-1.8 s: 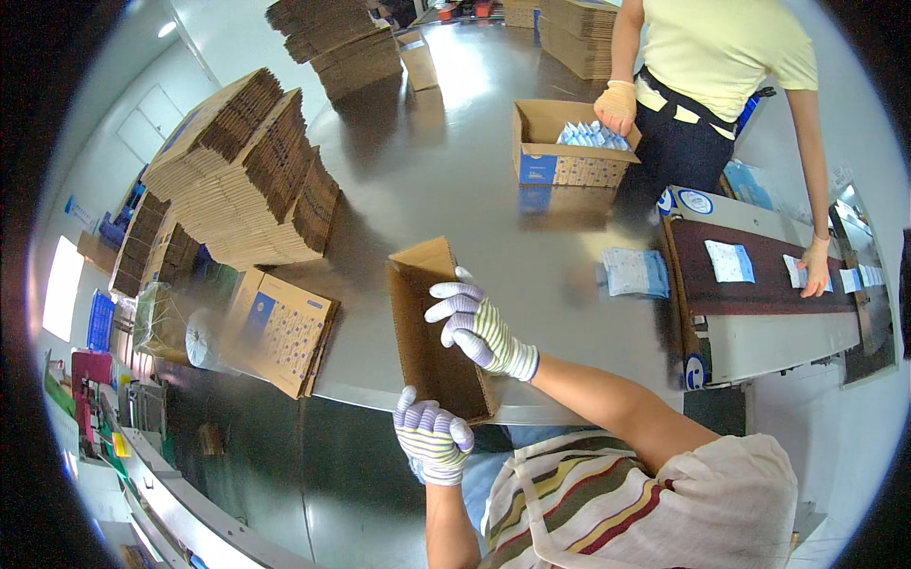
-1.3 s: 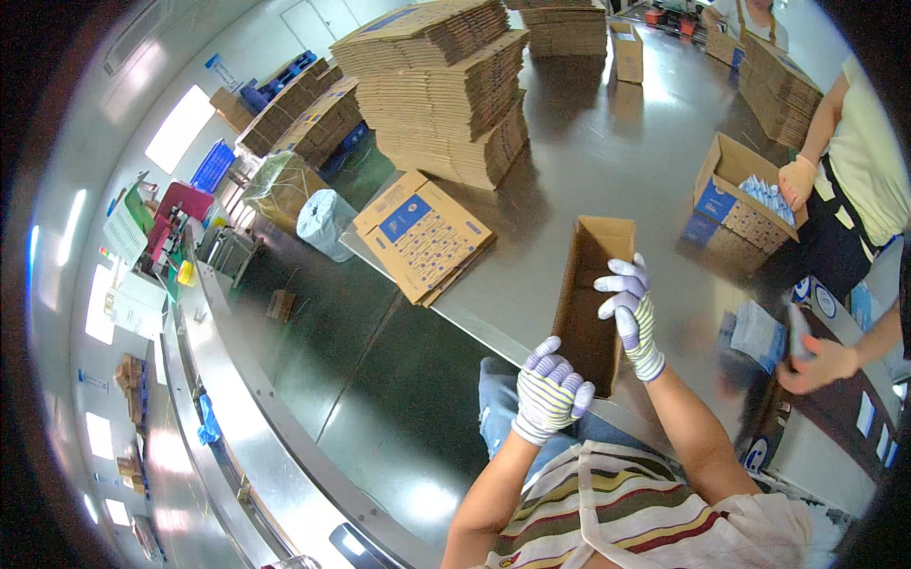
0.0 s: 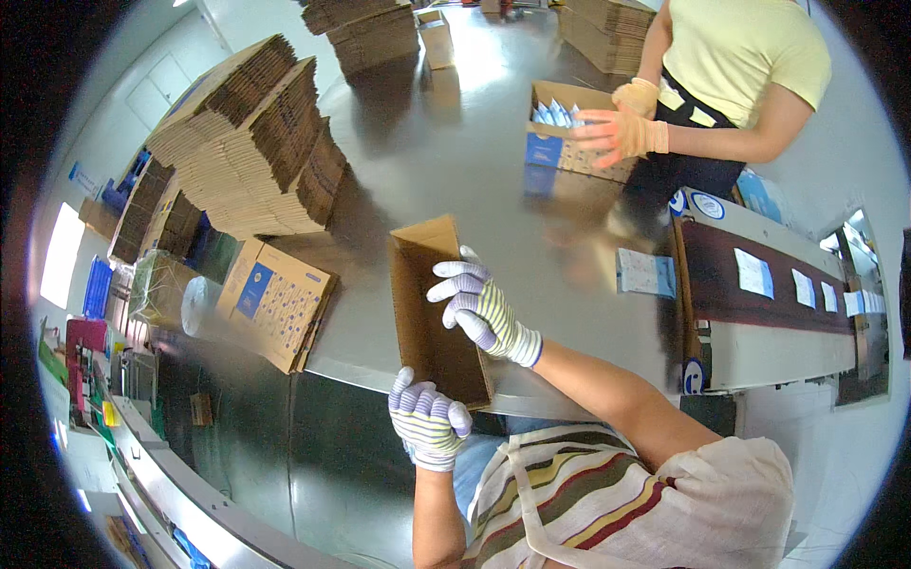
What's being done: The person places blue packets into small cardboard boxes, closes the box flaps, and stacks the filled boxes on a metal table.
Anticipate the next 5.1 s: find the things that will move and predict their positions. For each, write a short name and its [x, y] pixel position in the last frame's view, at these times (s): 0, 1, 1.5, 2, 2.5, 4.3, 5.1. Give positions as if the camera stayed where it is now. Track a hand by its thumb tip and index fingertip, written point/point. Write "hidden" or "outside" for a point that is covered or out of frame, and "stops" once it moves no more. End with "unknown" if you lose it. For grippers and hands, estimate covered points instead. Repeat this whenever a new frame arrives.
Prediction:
small cardboard box with blue label: [440, 313] [425, 301] [433, 298] [427, 301] [414, 307] [425, 283] [421, 295]
bunch of blue and white packets: hidden [799, 271] [799, 271] [737, 259] [617, 304] [489, 344] [474, 359]
bunch of blue and white packets: hidden hidden hidden hidden hidden [774, 281] [745, 275]
left hand: [452, 397]/[447, 406] [473, 380]/[441, 392] [472, 376]/[440, 386] [468, 378]/[438, 390] [460, 380]/[435, 390] [471, 340]/[459, 334] [470, 351]/[451, 333]
right hand: [452, 313]/[455, 323] [452, 301]/[452, 271] [740, 243]/[743, 239] [731, 261]/[723, 245] [637, 323]/[633, 284] [486, 373]/[475, 324] [747, 275]/[743, 256]

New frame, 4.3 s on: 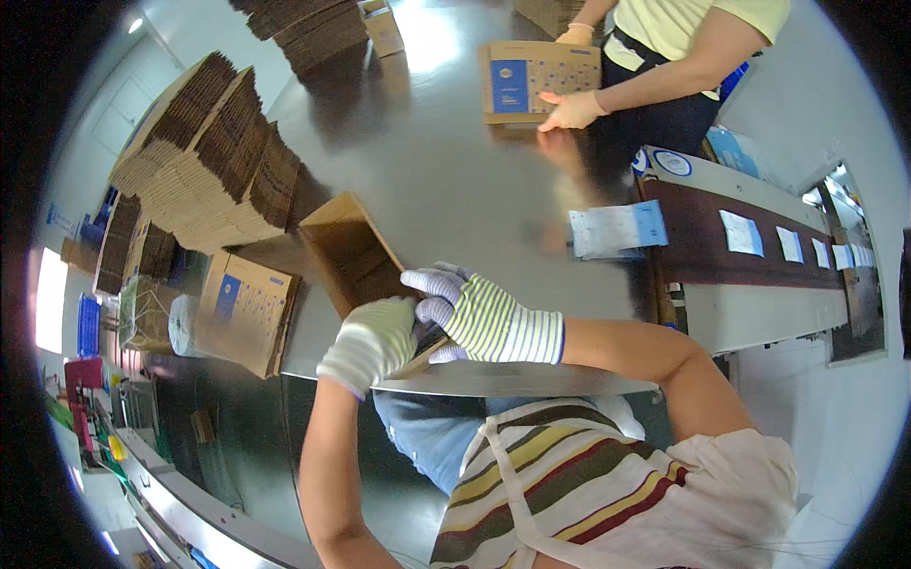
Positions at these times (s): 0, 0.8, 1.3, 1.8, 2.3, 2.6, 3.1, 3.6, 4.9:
small cardboard box with blue label: [370, 277] [369, 290] [364, 289] [358, 279] [362, 291] [362, 291] [349, 279] [360, 303] [389, 278]
bunch of blue and white packets: [426, 333] [417, 349] [417, 345] [415, 336] [393, 358] stops
bunch of blue and white packets: [740, 233] [715, 230] [595, 252] [246, 290] [272, 312] [341, 326] [363, 329] [389, 331] [345, 368]
bunch of blue and white packets: hidden hidden hidden hidden hidden hidden [645, 218] [651, 215] [455, 229]
left hand: [420, 329]/[409, 324] [420, 340]/[401, 324] [419, 339]/[400, 325] [424, 323]/[402, 306] [388, 286]/[378, 275] [372, 270]/[367, 265] [391, 306]/[376, 292] [383, 322]/[364, 296] [414, 296]/[397, 270]
right hand: [437, 361]/[416, 313] [718, 230]/[712, 210] [609, 258]/[603, 231] [397, 273]/[367, 234] [392, 296]/[369, 256] [392, 342]/[374, 289] [412, 368]/[404, 346] [661, 209]/[657, 200] [484, 247]/[469, 228]

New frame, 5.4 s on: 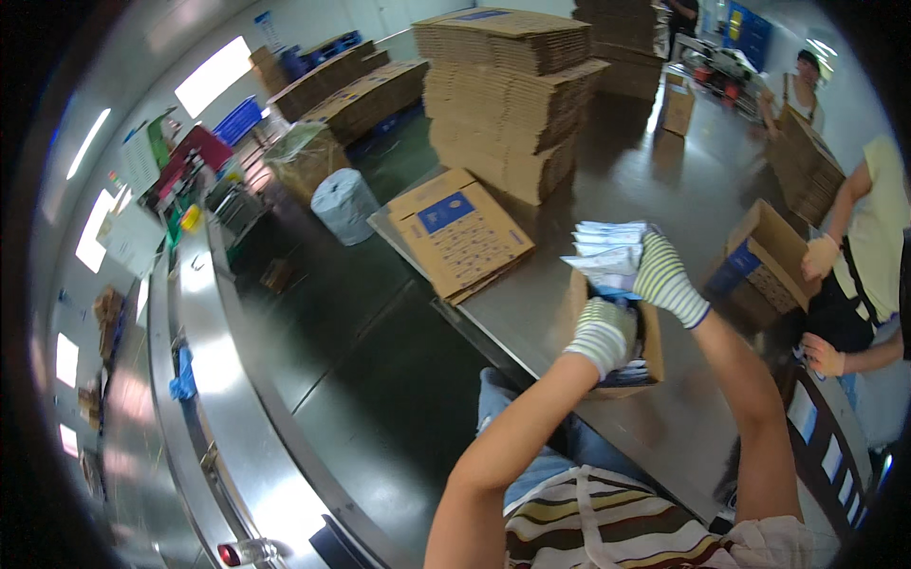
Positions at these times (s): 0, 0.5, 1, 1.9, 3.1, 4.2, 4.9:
small cardboard box with blue label: [615, 334] [601, 310] [607, 298] [729, 140] stops
bunch of blue and white packets: [608, 256] [605, 278] [747, 123] stops
left hand: [636, 338]/[624, 318] [632, 350]/[621, 325] [640, 342]/[630, 332] [335, 247]/[321, 220] [410, 332]/[399, 316] [514, 265]/[527, 234] [476, 277]/[482, 251]
right hand: [608, 280]/[623, 237] [622, 292]/[626, 291] [604, 419]/[609, 387] [639, 306]/[649, 267] [630, 389]/[625, 366] [635, 365]/[635, 352] [636, 359]/[637, 344]

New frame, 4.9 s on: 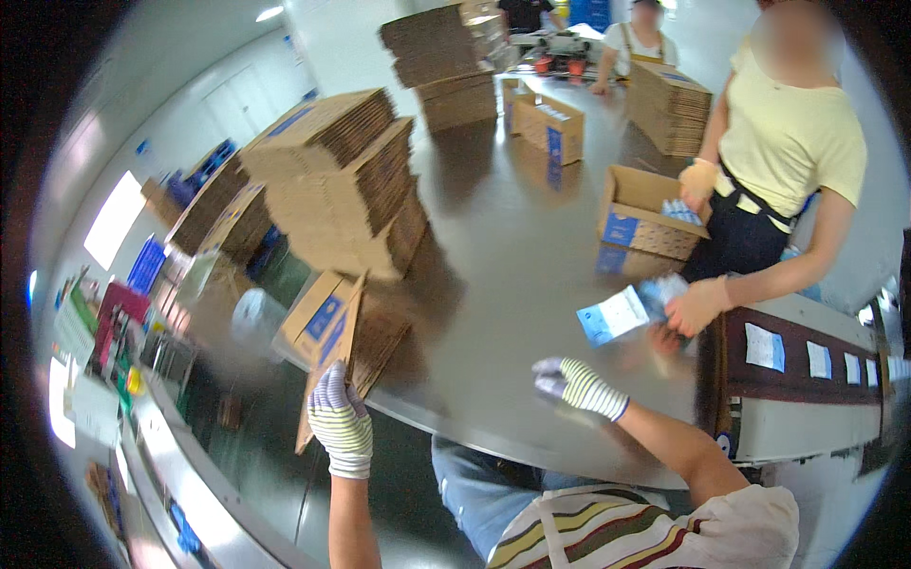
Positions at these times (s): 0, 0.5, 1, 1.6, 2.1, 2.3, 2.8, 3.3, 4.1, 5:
small cardboard box with blue label: [332, 358] [496, 406] [515, 379] [524, 369] [512, 358] [507, 352] [518, 362] [504, 387] [491, 344] [483, 359]
left hand: [345, 385]/[338, 364] [392, 425]/[365, 402] [464, 406]/[432, 370] [522, 385]/[488, 389] [511, 345]/[489, 349] [533, 380]/[519, 345] [517, 417]/[486, 390] [417, 469]/[397, 441] [522, 425]/[500, 422] [547, 422]/[521, 420]
right hand: [538, 384]/[535, 370] [625, 311]/[598, 309] [585, 353]/[588, 318] [572, 381]/[582, 367] [544, 347]/[549, 329] [543, 341]/[543, 312] [513, 391]/[529, 339] [503, 429]/[491, 404] [517, 405]/[509, 394] [541, 395]/[529, 384]

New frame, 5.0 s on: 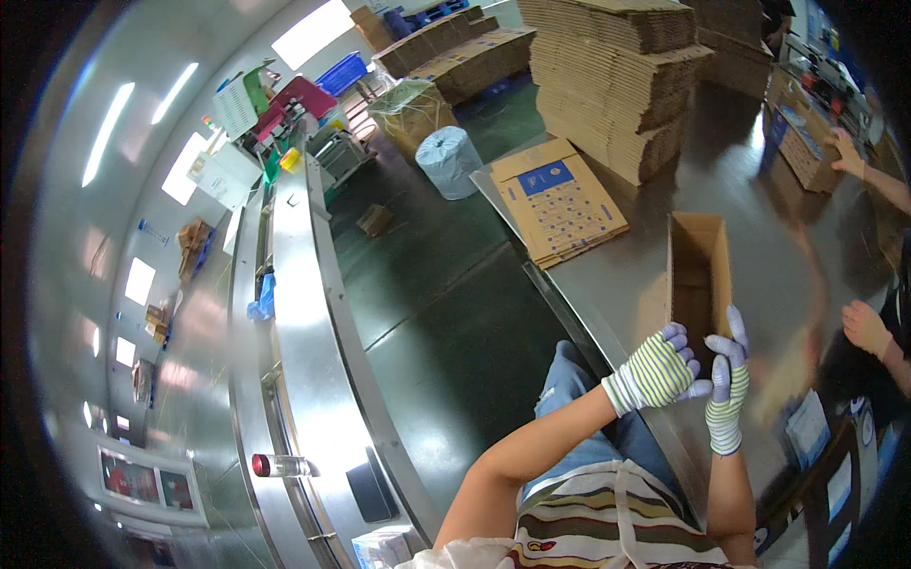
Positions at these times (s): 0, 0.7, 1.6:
bunch of blue and white packets: [807, 428] [815, 418] [753, 362]
left hand: [703, 387]/[684, 370] [693, 367]/[674, 361] [676, 371]/[662, 357]
right hand: [724, 358]/[717, 341] [789, 418]/[797, 403] [744, 378]/[758, 340]

